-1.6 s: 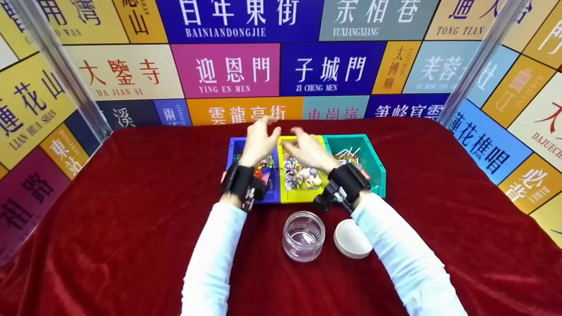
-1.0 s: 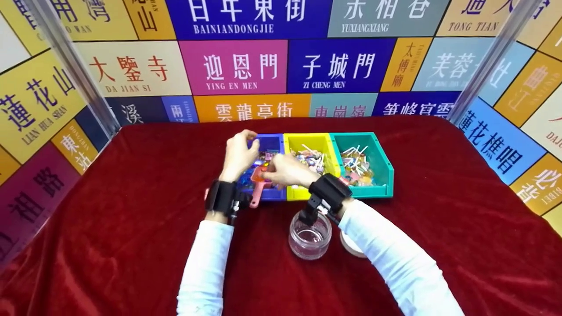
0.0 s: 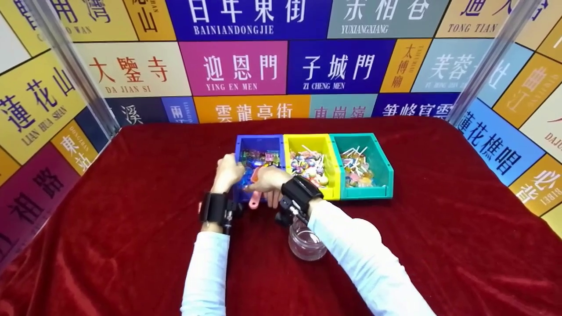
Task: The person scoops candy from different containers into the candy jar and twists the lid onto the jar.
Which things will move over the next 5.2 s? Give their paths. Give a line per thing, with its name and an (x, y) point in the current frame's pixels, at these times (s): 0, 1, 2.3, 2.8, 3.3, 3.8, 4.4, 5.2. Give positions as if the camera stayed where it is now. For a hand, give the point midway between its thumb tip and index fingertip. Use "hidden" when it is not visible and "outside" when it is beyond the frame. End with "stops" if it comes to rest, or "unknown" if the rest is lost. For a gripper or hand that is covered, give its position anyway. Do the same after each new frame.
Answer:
pink plastic scoop: (257, 176) (265, 173) (261, 163) (268, 169) (265, 173) (262, 174) (260, 174) (259, 161)
right hand: (257, 187) (280, 175) (275, 162) (277, 166) (276, 173) unknown

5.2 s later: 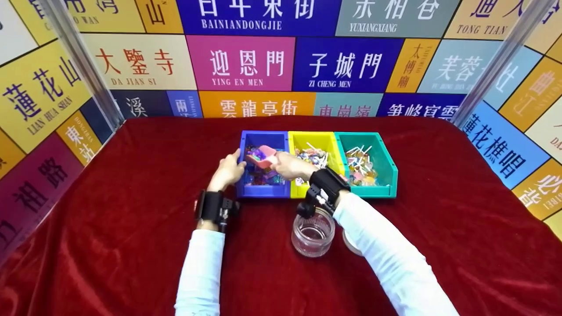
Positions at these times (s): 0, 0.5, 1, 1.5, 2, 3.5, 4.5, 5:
pink plastic scoop: (264, 157) (272, 150) (287, 151) (313, 166) (327, 186) (338, 214) stops
portion of purple and green wrapped candies: (256, 155) (266, 148) (281, 149) (306, 164) (321, 185) (331, 217) (316, 230) (313, 234)
left hand: (248, 151) (249, 150) (247, 139) (280, 156) (308, 192) (319, 226) stops
right hand: (275, 163) (289, 160) (305, 160) (333, 174) (355, 192) (366, 209) (365, 214) (367, 215)

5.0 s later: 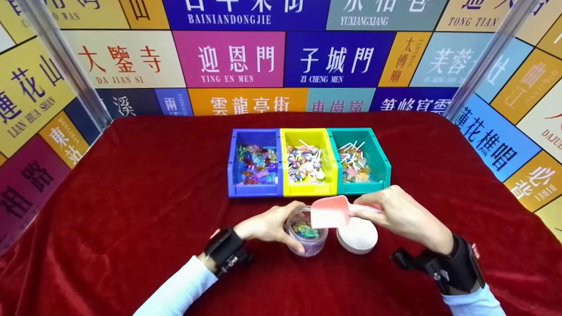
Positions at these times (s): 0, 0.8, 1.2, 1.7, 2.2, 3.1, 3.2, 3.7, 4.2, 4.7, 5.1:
pink plastic scoop: (332, 212) (331, 189) (329, 168) (319, 172) (314, 173) (306, 173) (306, 173) (310, 166) (304, 172) (303, 165) (303, 162)
left hand: (312, 225) (312, 224) (304, 202) (257, 159) (236, 154) (238, 159) stops
right hand: (360, 213) (358, 189) (348, 168) (334, 166) (331, 169) (326, 168) (325, 168) (328, 168) (322, 170) (310, 161) (313, 164)

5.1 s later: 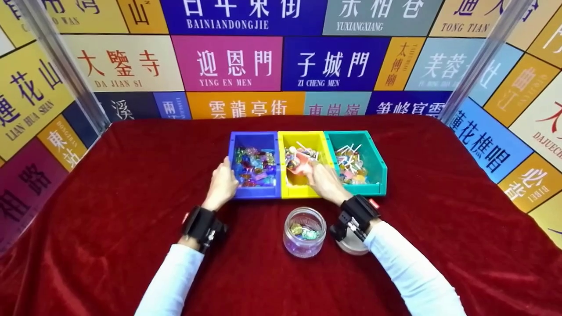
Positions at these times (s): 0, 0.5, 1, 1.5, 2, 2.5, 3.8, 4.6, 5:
pink plastic scoop: (300, 164) (301, 160) (303, 159) (315, 161) (330, 177) (332, 211) (334, 212) (339, 203) (361, 169)
portion of white wrapped lollipops: (294, 159) (296, 159) (298, 158) (307, 159) (321, 178) (327, 218) (310, 227) (303, 232) (303, 232)
left hand: (237, 161) (237, 160) (236, 160) (258, 154) (303, 186) (314, 216) (311, 225) (310, 221) (289, 183)
right hand: (311, 166) (316, 164) (320, 165) (333, 167) (356, 182) (359, 207) (359, 213) (367, 201) (383, 171)

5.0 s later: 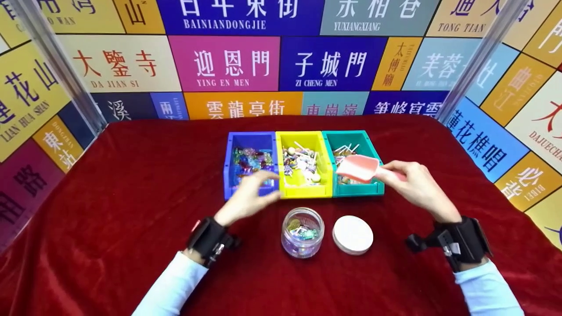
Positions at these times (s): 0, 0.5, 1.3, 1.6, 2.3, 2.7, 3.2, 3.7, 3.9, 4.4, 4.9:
pink plastic scoop: (359, 169) (368, 171) (363, 172) (360, 171) (353, 167) stops
left hand: (287, 183) (249, 162) (233, 166) stops
right hand: (381, 170) (386, 168) (382, 169) (378, 171) (368, 168) (367, 164) (368, 170) stops

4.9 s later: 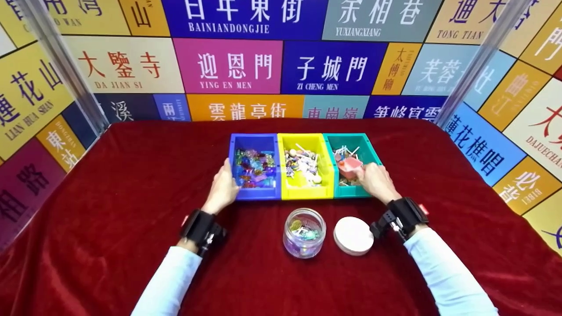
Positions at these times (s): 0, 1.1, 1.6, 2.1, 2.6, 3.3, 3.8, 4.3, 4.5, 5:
pink plastic scoop: (350, 168) (349, 167) (350, 162) (347, 162) (349, 158) (355, 160) (342, 175) (330, 200) (328, 207) (329, 211)
portion of orange and pink lollipops: hidden hidden (343, 159) (344, 161) (345, 156) (350, 159) (341, 178) (330, 205) (329, 210) (329, 214)
left hand: (238, 167) (237, 167) (237, 167) (238, 167) (237, 166) (248, 156) (291, 176) (307, 216) (308, 224) (308, 226)
right hand: (366, 171) (365, 170) (367, 168) (362, 167) (363, 164) (371, 168) (364, 181) (357, 201) (355, 205) (354, 210)

